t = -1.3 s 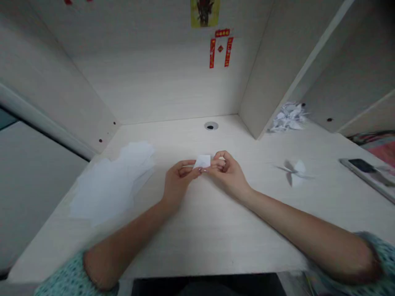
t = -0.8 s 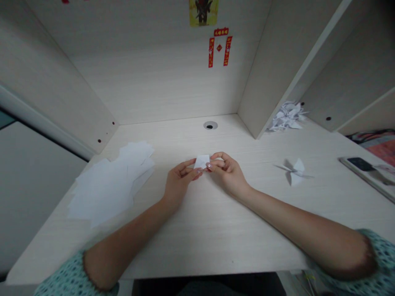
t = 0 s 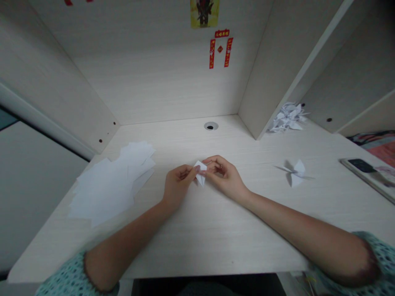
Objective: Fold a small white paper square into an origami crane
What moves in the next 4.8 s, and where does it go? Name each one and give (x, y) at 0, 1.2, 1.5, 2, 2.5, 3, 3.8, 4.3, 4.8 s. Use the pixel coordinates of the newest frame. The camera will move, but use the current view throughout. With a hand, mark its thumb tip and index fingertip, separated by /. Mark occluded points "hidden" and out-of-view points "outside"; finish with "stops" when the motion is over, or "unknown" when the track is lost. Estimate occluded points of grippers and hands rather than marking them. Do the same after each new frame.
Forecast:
partly folded white origami paper: (201, 171) (199, 165) (200, 162) (199, 166) (198, 168) (201, 170) (198, 168) (197, 165) (197, 163)
left hand: (199, 169)/(200, 176) (196, 164)/(199, 171) (197, 165)/(200, 165) (203, 173)/(198, 157) (200, 171)/(197, 158) (203, 174)/(202, 164) stops
right hand: (203, 173)/(204, 165) (204, 174)/(202, 174) (206, 170)/(203, 168) (202, 176)/(203, 174) (204, 173)/(205, 172) (210, 174)/(204, 166) (212, 167)/(206, 164) (214, 165)/(207, 160) (215, 167)/(206, 158)

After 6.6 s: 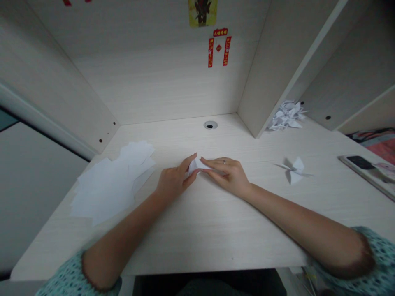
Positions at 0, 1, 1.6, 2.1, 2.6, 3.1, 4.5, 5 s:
partly folded white origami paper: (197, 165) hidden (197, 164) (200, 168) (198, 165) (199, 168) (200, 181) (201, 167)
right hand: (206, 172)/(199, 161) (209, 166)/(205, 147) (202, 172)/(206, 157) (207, 169)/(206, 171) (205, 169)/(202, 161) (205, 169)/(201, 167) (199, 176)/(197, 178) (206, 166)/(205, 169)

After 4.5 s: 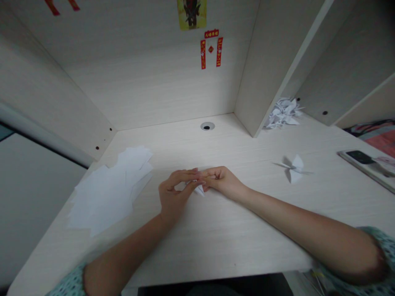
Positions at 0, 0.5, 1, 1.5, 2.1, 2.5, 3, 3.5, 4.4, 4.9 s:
partly folded white origami paper: (198, 186) (199, 172) (197, 175) (199, 175) stops
left hand: (199, 182)/(199, 179) (202, 182)/(189, 154) (194, 176)/(194, 160) (201, 176)/(194, 155) (199, 174)/(196, 158) (198, 174)/(196, 161) (198, 174)/(198, 163) (196, 174)/(197, 166) (196, 171)/(196, 168) (199, 173)/(197, 165)
right hand: (197, 181)/(195, 183) (204, 170)/(203, 173) (202, 174)/(203, 175) (205, 175)/(197, 168) (203, 175)/(194, 167) (203, 175)/(197, 166) (204, 175)/(199, 166) (204, 175)/(202, 169) (204, 169)/(202, 165) (202, 172)/(202, 168)

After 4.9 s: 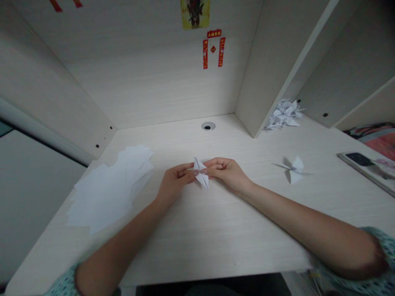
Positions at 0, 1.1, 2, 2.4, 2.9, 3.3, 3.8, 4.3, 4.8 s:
partly folded white origami paper: (201, 173) (199, 176) (198, 178) (201, 182) (201, 182) (200, 182) (199, 182) (199, 182) (199, 170)
left hand: (199, 172)/(198, 164) (199, 171)/(201, 175) (200, 171)/(200, 179) (199, 171)/(198, 182) (196, 170)/(200, 173) (191, 165)/(196, 167) (199, 171)/(200, 171) (194, 167)/(200, 171) (203, 176)/(206, 171)
right hand: (203, 172)/(203, 168) (201, 174)/(198, 166) (199, 176)/(197, 183) (197, 182)/(200, 187) (196, 184)/(204, 191) (196, 185)/(200, 190) (196, 183)/(198, 188) (196, 182)/(204, 190) (205, 175)/(200, 167)

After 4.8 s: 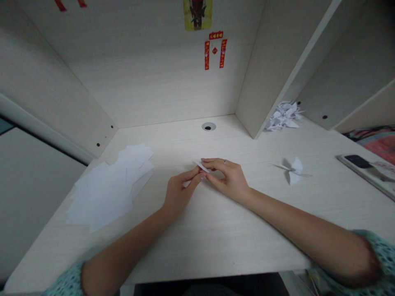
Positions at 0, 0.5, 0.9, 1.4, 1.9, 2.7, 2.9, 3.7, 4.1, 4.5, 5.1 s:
partly folded white origami paper: (199, 169) (195, 165) (194, 164) (197, 165) (197, 167) (193, 163) (194, 162) (196, 165) (200, 172) (200, 171) (195, 168)
left hand: (203, 176)/(207, 170) (197, 167)/(200, 172) (196, 167)/(200, 169) (195, 166)/(199, 168) (194, 166)/(197, 169) (190, 164)/(195, 165) (196, 168)/(195, 158) (201, 173)/(198, 160) (206, 180)/(203, 171) (205, 179)/(203, 170) (198, 175)/(199, 165)
right hand: (206, 174)/(200, 166) (201, 177)/(199, 163) (202, 173)/(200, 162) (207, 165)/(205, 161) (201, 177)/(199, 166) (205, 174)/(199, 169) (204, 172)/(201, 172) (209, 168)/(207, 167) (208, 174)/(200, 166) (210, 169)/(203, 166) (211, 168)/(204, 163)

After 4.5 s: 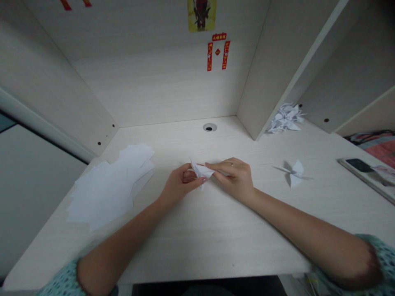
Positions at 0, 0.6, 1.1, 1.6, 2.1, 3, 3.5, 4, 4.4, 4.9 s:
partly folded white origami paper: (201, 172) (196, 169) (196, 167) (199, 171) (199, 173) (196, 164) (198, 170) (198, 168) (198, 168) (197, 171)
left hand: (206, 180)/(204, 171) (199, 175)/(200, 166) (199, 175)/(202, 171) (202, 178)/(204, 177) (201, 176)/(206, 178) (196, 170)/(201, 169) (198, 174)/(197, 165) (196, 177)/(195, 159) (200, 181)/(198, 155) (199, 178)/(204, 166)
right hand: (212, 170)/(204, 167) (212, 169)/(205, 163) (204, 179)/(199, 161) (205, 175)/(200, 167) (206, 176)/(200, 169) (209, 175)/(203, 154) (204, 173)/(201, 171) (203, 174)/(200, 169) (204, 172)/(200, 169) (204, 174)/(200, 173)

